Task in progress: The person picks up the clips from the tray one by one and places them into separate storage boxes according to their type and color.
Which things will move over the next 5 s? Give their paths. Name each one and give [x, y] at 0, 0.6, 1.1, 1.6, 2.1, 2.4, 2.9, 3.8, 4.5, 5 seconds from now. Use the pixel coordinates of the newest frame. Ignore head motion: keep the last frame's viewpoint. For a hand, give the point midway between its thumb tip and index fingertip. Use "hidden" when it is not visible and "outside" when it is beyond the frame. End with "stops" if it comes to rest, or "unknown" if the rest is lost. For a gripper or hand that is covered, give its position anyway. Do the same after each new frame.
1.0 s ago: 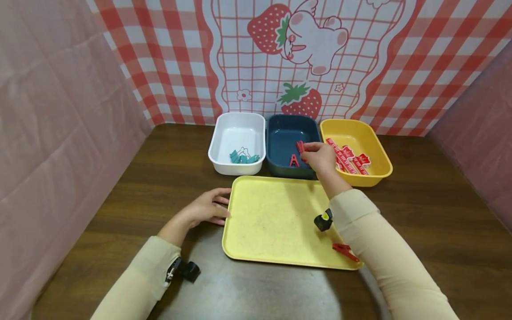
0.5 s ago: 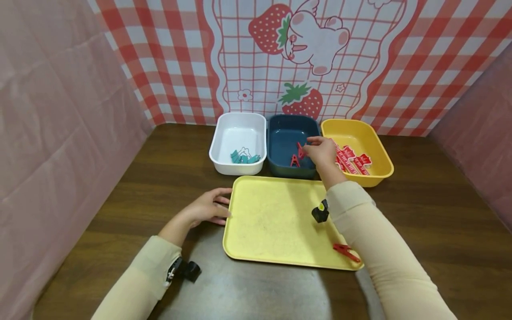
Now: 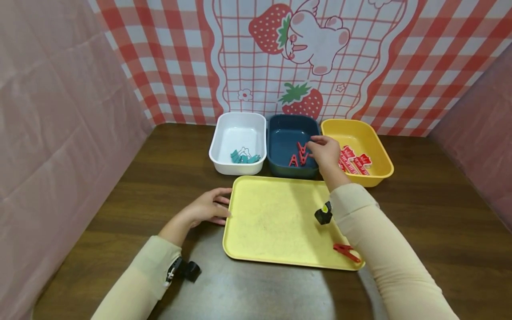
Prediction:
red clothespin: [346, 252] [346, 252] [346, 252] [346, 252] [346, 252] [346, 252] [346, 252] [346, 252] [343, 248] [337, 243]
right hand: [313, 141] [317, 144] [318, 151] [318, 160] [317, 171] [319, 179] [325, 193] [329, 227] [342, 251] [335, 245]

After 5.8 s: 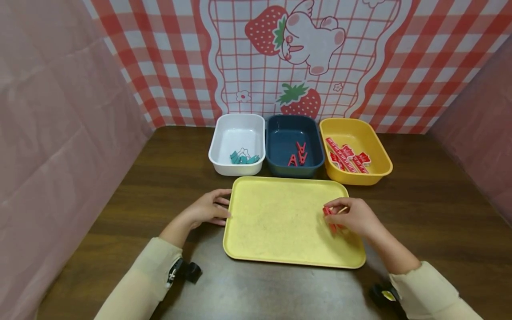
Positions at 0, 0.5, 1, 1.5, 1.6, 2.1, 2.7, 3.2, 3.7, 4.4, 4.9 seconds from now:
red clothespin: [330, 218] [329, 206] [323, 192] [317, 182] [315, 179] [308, 163] [302, 155] [297, 153] [278, 158] stops
right hand: [328, 213] [328, 199] [322, 187] [316, 177] [315, 174] [310, 158] [303, 147] [301, 144] [305, 137] [309, 140] [312, 144]

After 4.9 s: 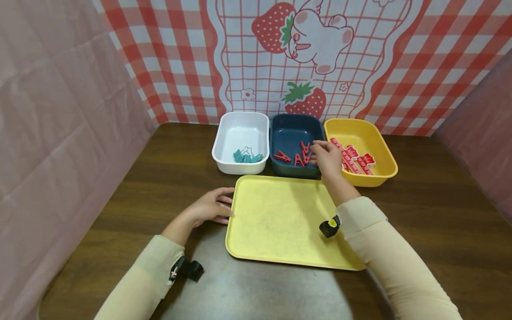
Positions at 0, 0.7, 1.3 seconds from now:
right hand: [317, 144] [319, 155] [334, 165]

